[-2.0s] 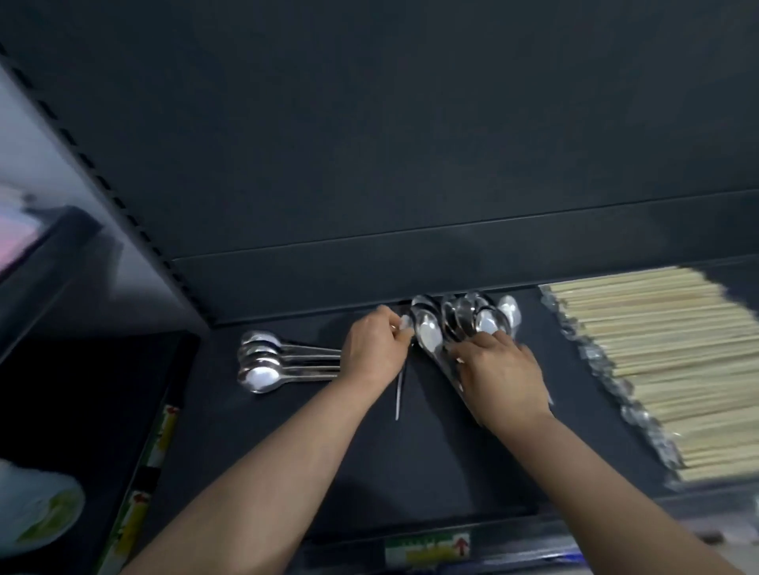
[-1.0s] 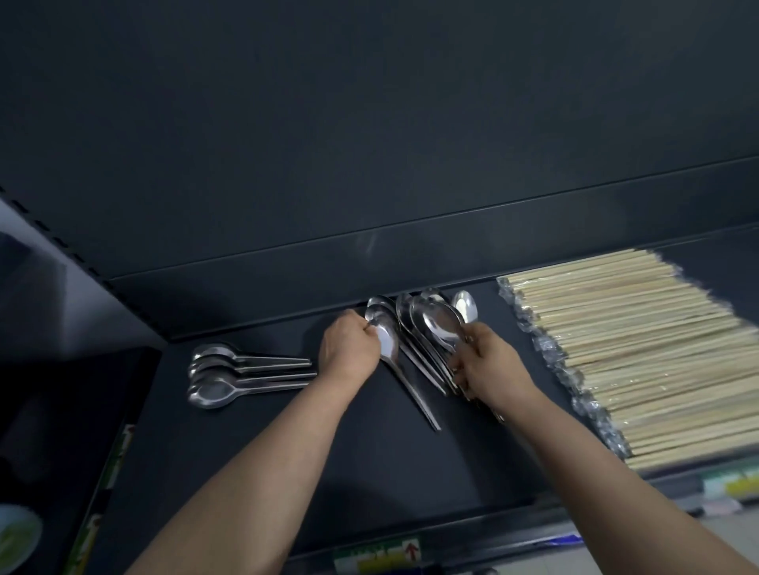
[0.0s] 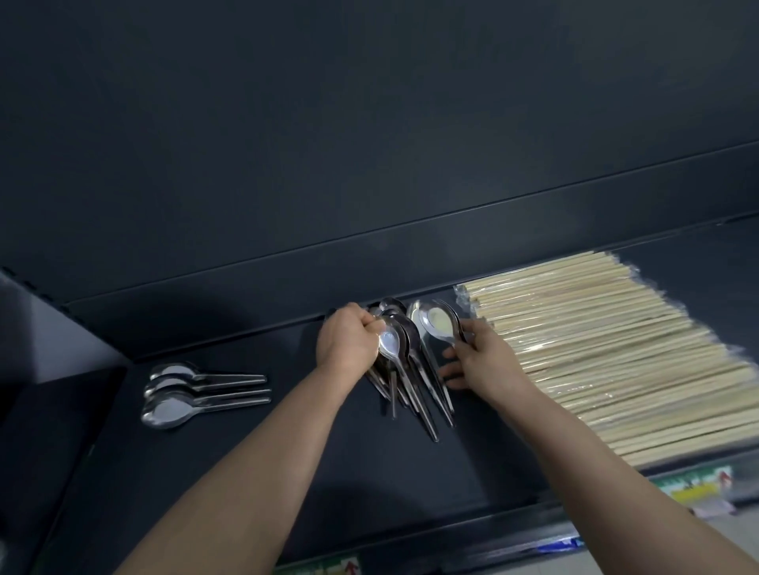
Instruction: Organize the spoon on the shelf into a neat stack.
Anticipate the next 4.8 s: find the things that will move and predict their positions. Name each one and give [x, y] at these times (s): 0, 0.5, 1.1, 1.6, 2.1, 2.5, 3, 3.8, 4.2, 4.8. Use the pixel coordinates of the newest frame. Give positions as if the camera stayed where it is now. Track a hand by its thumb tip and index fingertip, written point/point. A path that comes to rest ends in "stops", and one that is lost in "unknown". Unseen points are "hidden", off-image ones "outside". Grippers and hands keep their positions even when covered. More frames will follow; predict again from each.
metal spoon: [402, 368] [417, 361] [395, 352] [408, 365] [380, 345] [282, 374] [182, 422] stops
metal spoon: [451, 334] [423, 349] [436, 335] [424, 350] [382, 348] [277, 376] [174, 425] hidden hidden hidden
metal spoon: hidden hidden hidden hidden hidden hidden hidden hidden [363, 357] [394, 354]
metal spoon: hidden hidden hidden hidden hidden [394, 355] [394, 355] [394, 355] [407, 348] [404, 328]
left hand: [377, 318]/[374, 327] [387, 315]/[382, 321] [419, 377]/[390, 350] [409, 316]/[394, 326] [351, 329]/[352, 316] [255, 364]/[253, 363] [153, 423]/[139, 421] [324, 368]/[317, 358] [369, 328]/[357, 319] [369, 318]/[367, 331]
right hand: [454, 338]/[451, 324] [423, 343]/[412, 333] [435, 343]/[432, 328] [425, 347]/[417, 333] [379, 362]/[370, 340] [293, 392]/[284, 383] [218, 415]/[204, 405] [380, 401]/[367, 385] [421, 361]/[415, 347] [406, 342]/[407, 331]

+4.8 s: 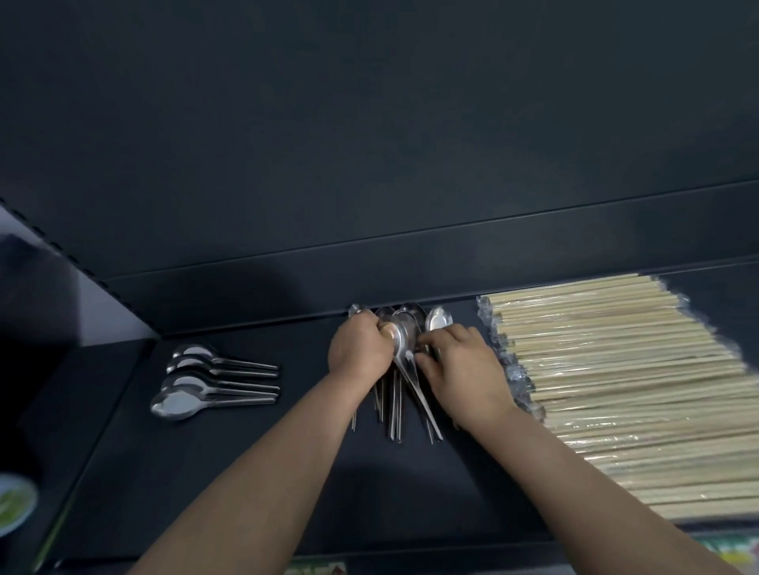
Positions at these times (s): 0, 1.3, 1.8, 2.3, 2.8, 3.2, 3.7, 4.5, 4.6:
metal spoon: [406, 362] [363, 354] [388, 358] [296, 363] [200, 413] [221, 412] [198, 412] stops
metal spoon: [417, 338] [417, 346] [391, 349] [286, 366] [177, 420] hidden hidden hidden hidden
metal spoon: hidden hidden hidden [386, 345] [386, 345] [386, 345] [386, 345] [399, 345] [418, 339]
left hand: [384, 322]/[380, 336] [353, 325]/[339, 312] [360, 317]/[358, 318] [256, 351]/[262, 357] [153, 414]/[146, 413] [185, 390]/[189, 380] [355, 355]/[345, 335] [391, 313]/[393, 323] [408, 313]/[413, 317]
right hand: [419, 352]/[421, 340] [426, 354]/[415, 349] [390, 343]/[380, 330] [306, 383]/[302, 373] [223, 415]/[207, 397] [253, 421]/[240, 404] [409, 384]/[399, 361] [412, 339]/[412, 332] [405, 342]/[408, 332]

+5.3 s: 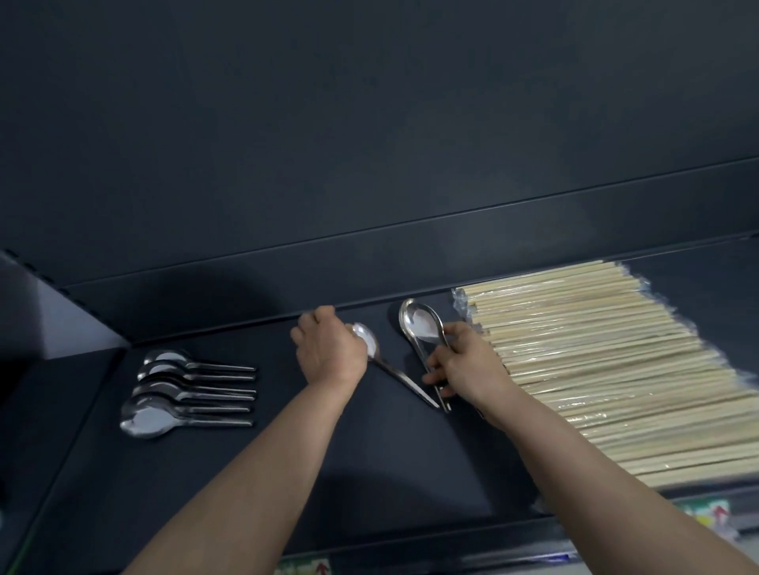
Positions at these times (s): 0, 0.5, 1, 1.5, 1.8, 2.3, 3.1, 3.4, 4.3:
stack of metal spoons: [178, 394] [178, 394] [178, 394] [178, 394] [178, 394] [178, 394] [163, 401] [170, 390] [253, 390]
metal spoon: [427, 338] [430, 346] [473, 324] [393, 339] [296, 378] [174, 431] hidden hidden hidden
metal spoon: [382, 359] [428, 349] [429, 350] [376, 364] [299, 378] [185, 425] hidden hidden hidden
left hand: [341, 323]/[326, 308] [408, 309]/[397, 311] [410, 314]/[405, 327] [350, 331]/[344, 338] [274, 347]/[256, 353] [154, 419]/[140, 434] [154, 454]/[115, 382] [167, 433]/[123, 356] [244, 404]/[231, 368]
right hand: [440, 347]/[432, 334] [428, 335]/[417, 333] [476, 323]/[470, 313] [396, 329]/[385, 328] [296, 366]/[289, 375] [206, 441]/[188, 418] [169, 447]/[180, 362] [179, 436]/[193, 345] [261, 402]/[258, 354]

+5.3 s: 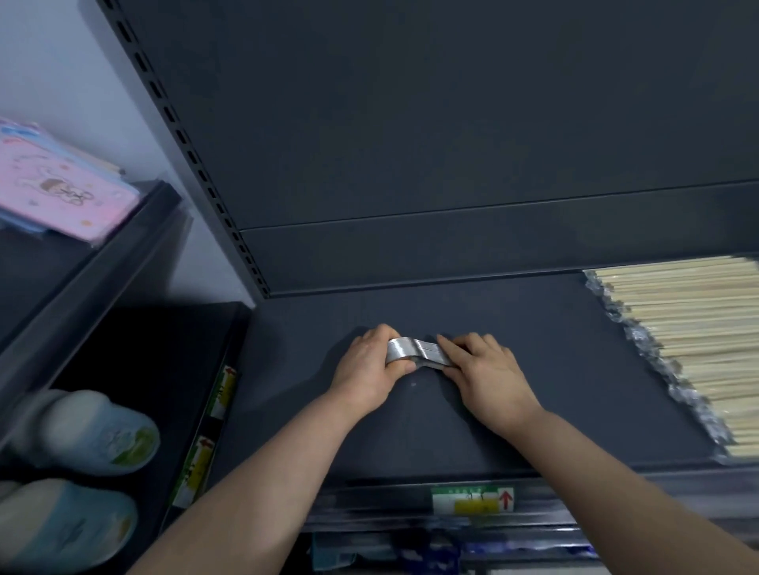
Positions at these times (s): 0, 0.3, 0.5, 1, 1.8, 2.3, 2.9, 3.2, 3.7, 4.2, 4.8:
stack of metal spoons: [417, 351] [440, 367] [440, 366] [440, 360] [418, 334] [419, 336] [424, 340] [422, 336] [422, 341] [427, 349] [434, 362]
left hand: [413, 357]/[399, 343] [438, 373]/[420, 348] [432, 370]/[421, 330] [436, 375]/[417, 320] [420, 354]/[393, 303] [426, 363]/[390, 309] [435, 367]/[391, 313] [426, 356]/[392, 308] [429, 370]/[391, 320] [436, 386]/[394, 332] [454, 413]/[397, 355]
right hand: [445, 361]/[439, 329] [472, 375]/[461, 348] [469, 375]/[459, 339] [460, 373]/[458, 329] [436, 352]/[439, 309] [439, 356]/[439, 313] [439, 369]/[437, 322] [440, 365]/[440, 322] [443, 376]/[441, 328] [448, 391]/[445, 341] [455, 408]/[449, 355]

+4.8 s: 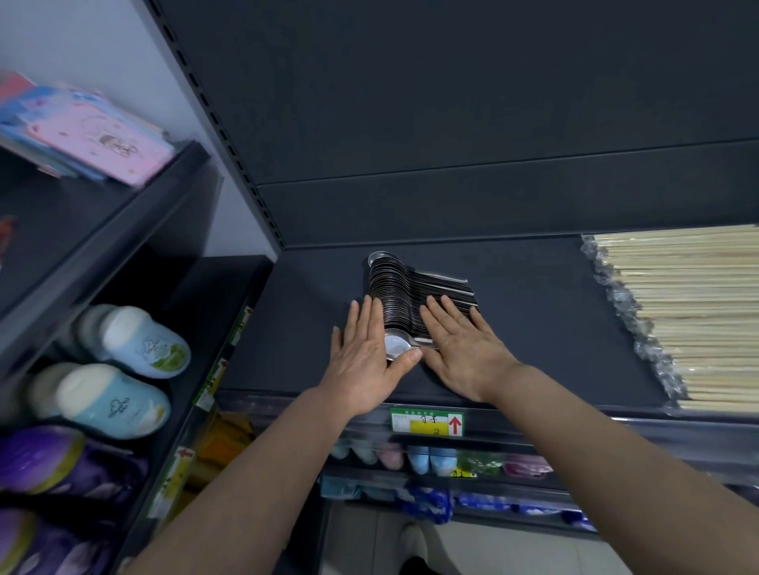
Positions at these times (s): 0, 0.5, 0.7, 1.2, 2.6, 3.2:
stack of metal spoons: [408, 305] [410, 312] [411, 313] [412, 317] [408, 330] [437, 325]
left hand: [417, 347]/[375, 296] [413, 357]/[374, 306] [412, 362]/[373, 310] [402, 367]/[366, 318] [397, 272]/[375, 244] [428, 315]/[434, 301]
right hand: [420, 344]/[424, 301] [417, 359]/[423, 313] [417, 363]/[423, 317] [419, 375]/[422, 328] [410, 292]/[414, 267] [489, 328]/[489, 327]

